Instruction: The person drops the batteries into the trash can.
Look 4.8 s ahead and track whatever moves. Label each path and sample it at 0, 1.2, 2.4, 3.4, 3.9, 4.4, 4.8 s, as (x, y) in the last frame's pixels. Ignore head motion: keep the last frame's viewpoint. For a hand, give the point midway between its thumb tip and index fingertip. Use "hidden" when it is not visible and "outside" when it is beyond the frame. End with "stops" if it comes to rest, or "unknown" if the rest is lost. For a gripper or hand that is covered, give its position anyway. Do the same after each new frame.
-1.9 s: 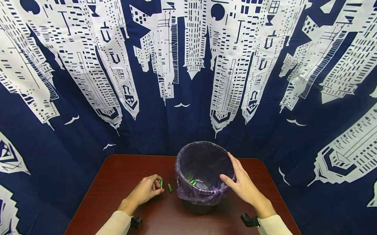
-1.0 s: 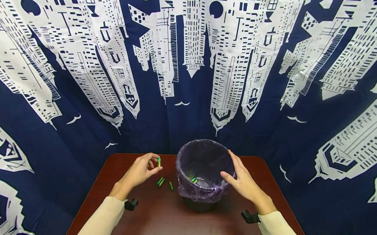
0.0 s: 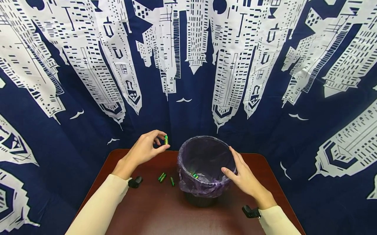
green battery: (166, 140) (200, 130) hidden hidden hidden hidden hidden
left hand: (172, 142) (204, 133) (201, 137) (180, 145) (176, 156) (175, 167) (177, 177)

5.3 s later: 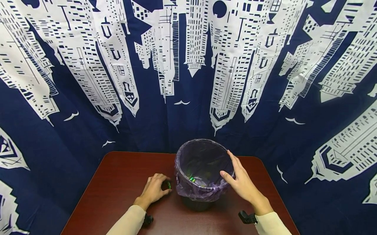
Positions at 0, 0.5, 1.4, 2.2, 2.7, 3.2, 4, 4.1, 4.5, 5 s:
green battery: (170, 185) (170, 187) (167, 180) (164, 162) (166, 149) (176, 142) (204, 137) (207, 137) (204, 155) (207, 185)
left hand: (175, 185) (175, 188) (172, 180) (169, 163) (172, 150) (183, 143) (210, 139) (213, 139) (214, 141) (204, 142)

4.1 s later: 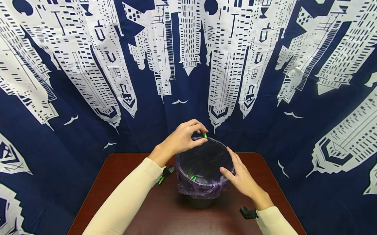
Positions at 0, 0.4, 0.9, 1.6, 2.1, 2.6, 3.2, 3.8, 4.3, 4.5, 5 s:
green battery: (205, 135) (203, 153) (207, 183) stops
left hand: (210, 137) (211, 138) (202, 140) (186, 144) (175, 149) (168, 164) (167, 178) (167, 181) (163, 180) stops

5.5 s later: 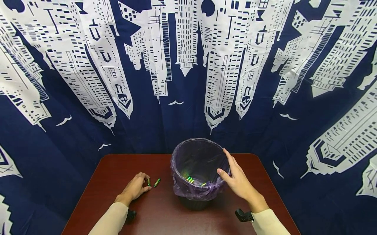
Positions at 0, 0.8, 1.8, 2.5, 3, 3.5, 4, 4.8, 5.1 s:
green battery: (149, 183) (147, 176) (156, 155) (174, 142) (187, 136) (193, 135) (194, 180) stops
left hand: (155, 183) (153, 176) (162, 156) (180, 143) (193, 138) (198, 136) (197, 138) (185, 143) (180, 146)

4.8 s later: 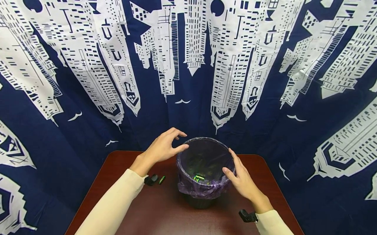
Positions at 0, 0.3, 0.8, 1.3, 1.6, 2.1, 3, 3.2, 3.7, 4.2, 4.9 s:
green battery: (162, 180) (162, 180) (162, 180) (162, 180) (162, 180) (162, 180) (164, 181) (165, 181) (164, 182) (165, 182) (166, 171)
left hand: (191, 142) (186, 144) (179, 150) (172, 162) (170, 171) (167, 180) (170, 182) (170, 183) (170, 184) (170, 183) (171, 173)

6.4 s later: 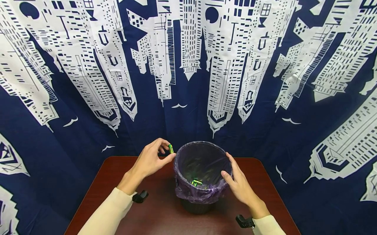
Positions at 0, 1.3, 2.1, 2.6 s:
green battery: (171, 149) (193, 140) hidden hidden
left hand: (176, 151) (198, 142) (195, 141) (188, 144)

